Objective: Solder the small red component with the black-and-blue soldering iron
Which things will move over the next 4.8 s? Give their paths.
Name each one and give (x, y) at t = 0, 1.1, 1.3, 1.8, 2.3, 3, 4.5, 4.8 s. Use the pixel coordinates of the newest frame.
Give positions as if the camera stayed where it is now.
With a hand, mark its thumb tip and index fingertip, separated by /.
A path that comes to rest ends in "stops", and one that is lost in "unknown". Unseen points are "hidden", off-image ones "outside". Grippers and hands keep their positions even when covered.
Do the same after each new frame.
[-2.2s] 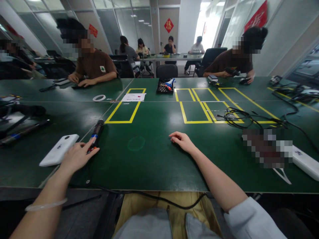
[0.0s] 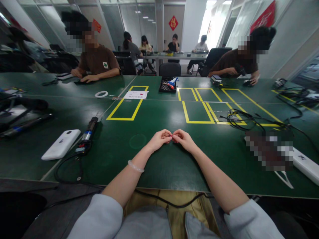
black-and-blue soldering iron: (88, 134) (88, 134) (88, 134) (88, 134) (114, 132) (147, 128) (168, 126) (140, 130)
left hand: (173, 138)/(172, 136) (172, 139)/(170, 137) (171, 137)/(171, 137) (122, 137)/(119, 129) unknown

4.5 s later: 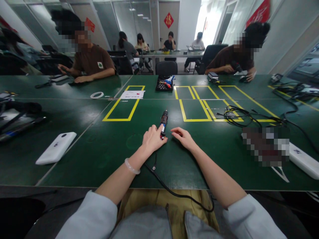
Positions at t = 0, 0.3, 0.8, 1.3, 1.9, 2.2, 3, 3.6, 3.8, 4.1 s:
black-and-blue soldering iron: (163, 125) (135, 131) (80, 138) (77, 139) (75, 141) stops
small red component: hidden hidden hidden hidden (120, 140) (162, 138) (168, 136) stops
left hand: (167, 138)/(163, 126) (137, 145)/(133, 132) (83, 148)/(77, 142) (80, 153)/(73, 155) (121, 137)/(121, 135) (164, 134)/(167, 127) (169, 138)/(168, 137) (169, 139)/(167, 136) (169, 140)/(166, 136) (165, 140)/(165, 135)
right hand: (174, 134)/(171, 132) (173, 135)/(171, 134) (173, 136)/(170, 136) (173, 136)/(170, 136) (172, 136)/(170, 136) (169, 139)/(167, 135) stops

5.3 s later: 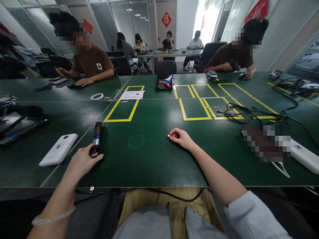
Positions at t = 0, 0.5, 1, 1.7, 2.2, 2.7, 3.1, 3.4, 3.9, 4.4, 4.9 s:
black-and-blue soldering iron: (97, 139) (158, 129) (167, 126) (168, 125) (132, 133) (83, 142) stops
small red component: (168, 136) (169, 137) (169, 137) (168, 136) (140, 142) (107, 149) (77, 155) (120, 139) (169, 137) (171, 133) (170, 134)
left hand: (102, 153)/(95, 146) (160, 145)/(157, 132) (169, 142)/(166, 130) (171, 138)/(166, 127) (133, 146)/(127, 135) (86, 152)/(79, 145) (84, 152)/(80, 154) (119, 136)/(119, 136) (172, 133)/(172, 126) (171, 133)/(170, 132) (172, 137)/(169, 133)

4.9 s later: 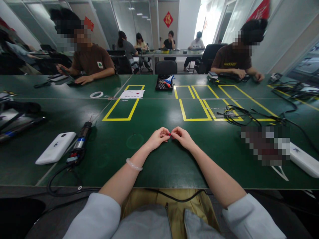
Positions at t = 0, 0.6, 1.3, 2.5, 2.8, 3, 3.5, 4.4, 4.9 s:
black-and-blue soldering iron: (81, 141) (81, 141) (81, 141) (79, 140) (105, 134) (122, 130) (167, 124) (167, 125) (111, 134)
left hand: (171, 138)/(169, 134) (170, 138)/(168, 134) (170, 138)/(168, 135) (84, 156)/(79, 148) unknown

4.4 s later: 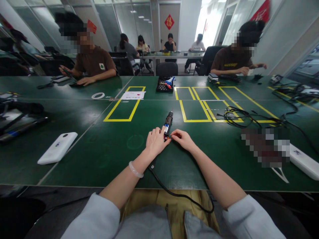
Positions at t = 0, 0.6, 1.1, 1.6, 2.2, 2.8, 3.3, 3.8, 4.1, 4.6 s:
black-and-blue soldering iron: (167, 125) (113, 134) (81, 140) (83, 141) (83, 141) (83, 141) (83, 141) (83, 141) (83, 141) hidden
small red component: hidden hidden hidden (110, 142) (168, 139) stops
left hand: (170, 139)/(164, 127) (114, 148)/(107, 138) (84, 157)/(81, 145) (109, 140)/(108, 139) (171, 136)/(171, 128) (170, 136)/(169, 138) (170, 140)/(168, 136) (170, 140)/(168, 136) (147, 144)/(147, 133) unknown

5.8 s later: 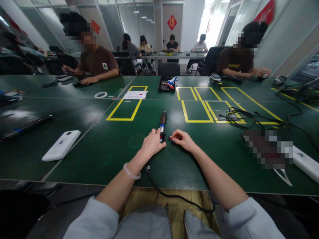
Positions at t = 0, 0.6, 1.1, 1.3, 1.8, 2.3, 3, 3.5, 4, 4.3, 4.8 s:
black-and-blue soldering iron: (162, 126) (168, 126) (168, 125) (165, 125) (117, 134) (91, 138) (99, 134) stops
small red component: (170, 138) (169, 137) hidden hidden hidden hidden (105, 139) (168, 137) (170, 137) stops
left hand: (164, 143)/(161, 133) (171, 142)/(168, 130) (171, 138)/(165, 127) (166, 139)/(161, 128) (117, 145)/(108, 137) (89, 151)/(80, 144) (105, 139)/(102, 139) (171, 134)/(172, 127) (171, 134)/(173, 129) (172, 134)/(171, 136) (172, 139)/(171, 136)

